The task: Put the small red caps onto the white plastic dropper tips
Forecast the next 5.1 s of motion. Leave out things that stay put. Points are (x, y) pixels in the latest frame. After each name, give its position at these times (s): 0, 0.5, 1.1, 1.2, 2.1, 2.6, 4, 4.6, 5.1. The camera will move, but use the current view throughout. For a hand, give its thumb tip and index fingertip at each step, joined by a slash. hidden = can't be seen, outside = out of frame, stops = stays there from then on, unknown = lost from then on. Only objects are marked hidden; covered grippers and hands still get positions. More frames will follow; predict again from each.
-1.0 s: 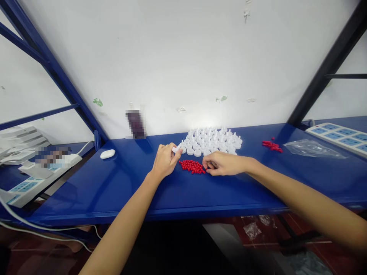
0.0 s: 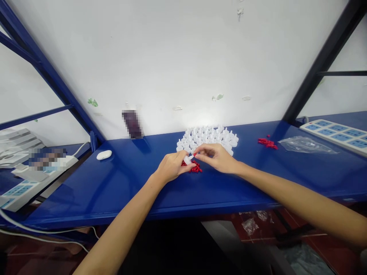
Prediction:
white plastic dropper tip: (188, 160) (191, 154) (197, 162) (198, 163) (166, 147) (155, 150) (155, 150) (156, 150) hidden
small red cap: (195, 154) (193, 146) (195, 154) (196, 155) (172, 144) hidden (152, 146) hidden hidden
left hand: (196, 165)/(188, 159) (196, 155)/(190, 160) (196, 166)/(193, 169) (196, 167)/(193, 170) (171, 146)/(170, 143) (156, 147)/(154, 144) (145, 145)/(152, 146) (151, 144)/(157, 149) (158, 145)/(162, 151)
right hand: (195, 157)/(194, 157) (194, 160)/(191, 150) (194, 165)/(198, 160) (194, 166)/(198, 161) (204, 149)/(201, 142) (203, 156)/(199, 155) (207, 148)/(205, 147) (205, 150)/(203, 152) (202, 152)/(198, 151)

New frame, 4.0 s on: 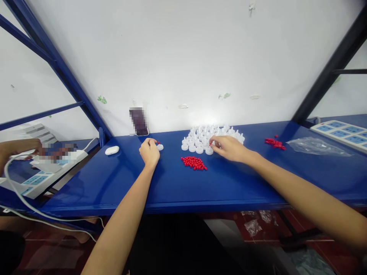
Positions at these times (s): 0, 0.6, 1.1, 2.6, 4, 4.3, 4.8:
white plastic dropper tip: (209, 150) (209, 152) (205, 153) (202, 151) (184, 158) (184, 160) (179, 161)
left hand: (151, 142)/(158, 143) (157, 141)/(163, 146) (164, 142)/(168, 148) (146, 132)/(144, 140) (186, 161)/(186, 158) (186, 164)/(185, 159) (187, 166)/(178, 163)
right hand: (212, 146)/(210, 146) (210, 148)/(208, 150) (207, 150)/(203, 149) (204, 147)/(202, 148) (187, 153)/(189, 156) (189, 157)/(194, 165) (190, 161)/(186, 159)

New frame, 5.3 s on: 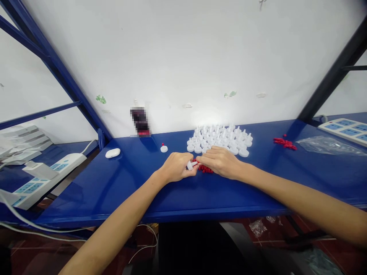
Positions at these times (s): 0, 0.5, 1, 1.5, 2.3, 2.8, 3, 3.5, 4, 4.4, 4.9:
white plastic dropper tip: (190, 165) (191, 167) (193, 160) (195, 156) (177, 150) (158, 153) (158, 154) (166, 150) stops
small red cap: (196, 161) (197, 164) (197, 157) (191, 151) (182, 145) (158, 147) (158, 147) (165, 144) stops
white plastic dropper tip: hidden hidden hidden hidden (205, 152) (207, 151) (207, 154) (205, 153) (193, 158) (181, 149) (174, 145)
left hand: (196, 166)/(187, 168) (197, 166)/(188, 165) (199, 160)/(191, 156) (199, 159)/(195, 156) (186, 150)/(182, 149) (162, 146)/(160, 151) (162, 147)/(161, 150) (166, 144)/(166, 141) (192, 164)/(194, 155) (189, 151)/(181, 157) (179, 144)/(173, 155)
right hand: (201, 162)/(200, 163) (200, 165)/(202, 171) (197, 156)/(203, 164) (197, 155)/(207, 163) (208, 148)/(205, 145) (208, 147)/(205, 147) (208, 149)/(207, 152) (205, 149)/(208, 152) (198, 155)/(196, 156) (198, 152)/(194, 151) (185, 161)/(191, 157)

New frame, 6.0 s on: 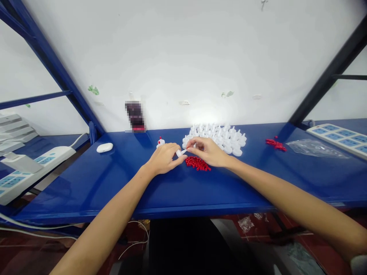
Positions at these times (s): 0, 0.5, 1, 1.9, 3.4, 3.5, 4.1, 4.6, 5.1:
small red cap: (188, 149) (189, 149) (188, 155) (191, 153) hidden hidden (175, 147) hidden hidden
white plastic dropper tip: hidden hidden hidden hidden (193, 149) (193, 149) (194, 151) (187, 151) (178, 147)
left hand: (186, 156)/(178, 158) (185, 155)/(179, 153) (184, 159)/(178, 159) (190, 160)/(184, 155) (184, 155)/(180, 155) (184, 157)/(182, 156) (179, 154)/(174, 150) (184, 154)/(183, 151) (182, 152)/(180, 147)
right hand: (188, 150)/(187, 151) (189, 150)/(187, 150) (188, 154)/(186, 157) (188, 154)/(197, 160) (196, 145)/(194, 143) (196, 145)/(193, 143) (196, 146)/(193, 147) (191, 149)/(187, 150) (189, 147)/(185, 146)

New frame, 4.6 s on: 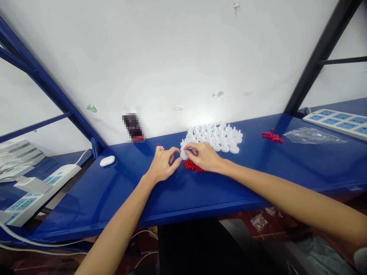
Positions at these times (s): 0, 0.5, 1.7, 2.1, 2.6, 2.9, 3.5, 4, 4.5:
white plastic dropper tip: (184, 154) (176, 152) (174, 152) (175, 155) (176, 158) (174, 161) (179, 164) (176, 167) (181, 157)
small red cap: hidden hidden (184, 153) (183, 150) (183, 154) (181, 156) (185, 161) (181, 163) (187, 150)
left hand: (182, 158)/(181, 155) (179, 156)/(178, 151) (178, 156)/(176, 150) (179, 158)/(178, 154) (178, 161)/(178, 158) (179, 163)/(175, 164) (185, 165)/(179, 167) (184, 170)/(178, 170) (182, 158)/(184, 155)
right hand: (187, 152)/(184, 153) (185, 150)/(182, 150) (186, 155)/(186, 156) (186, 152)/(184, 152) (184, 157)/(181, 157) (183, 158)/(180, 158) (186, 161)/(183, 166) (182, 164)/(188, 171) (186, 151)/(193, 156)

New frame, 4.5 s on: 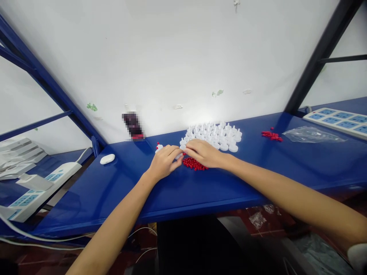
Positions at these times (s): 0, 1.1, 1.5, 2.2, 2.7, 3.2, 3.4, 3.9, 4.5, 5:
white plastic dropper tip: (179, 156) (166, 152) hidden hidden hidden hidden hidden hidden hidden hidden
small red cap: (185, 150) (164, 147) hidden hidden hidden hidden hidden hidden hidden hidden
white plastic dropper tip: (183, 147) (185, 148) (180, 151) (174, 148) (173, 151) (175, 152) (175, 153) (175, 153) (174, 159) (174, 158)
small red cap: hidden hidden hidden hidden hidden (182, 146) (182, 147) (181, 150) (179, 156) (178, 155)
left hand: (181, 157)/(183, 155) (169, 147)/(170, 142) (183, 155)/(182, 148) (177, 151)/(174, 146) (177, 152)/(174, 151) (176, 154)/(178, 152) (177, 155)/(179, 153) (174, 152)/(177, 154) (171, 154)/(174, 163) (174, 157)/(175, 162)
right hand: (184, 150)/(192, 156) (188, 147)/(186, 147) (185, 149)/(181, 148) (184, 165)/(183, 161) (185, 164)/(184, 166) (183, 148)/(181, 149) (182, 148)/(181, 149) (182, 153)/(180, 152) (181, 157)/(180, 161) (178, 157)/(186, 163)

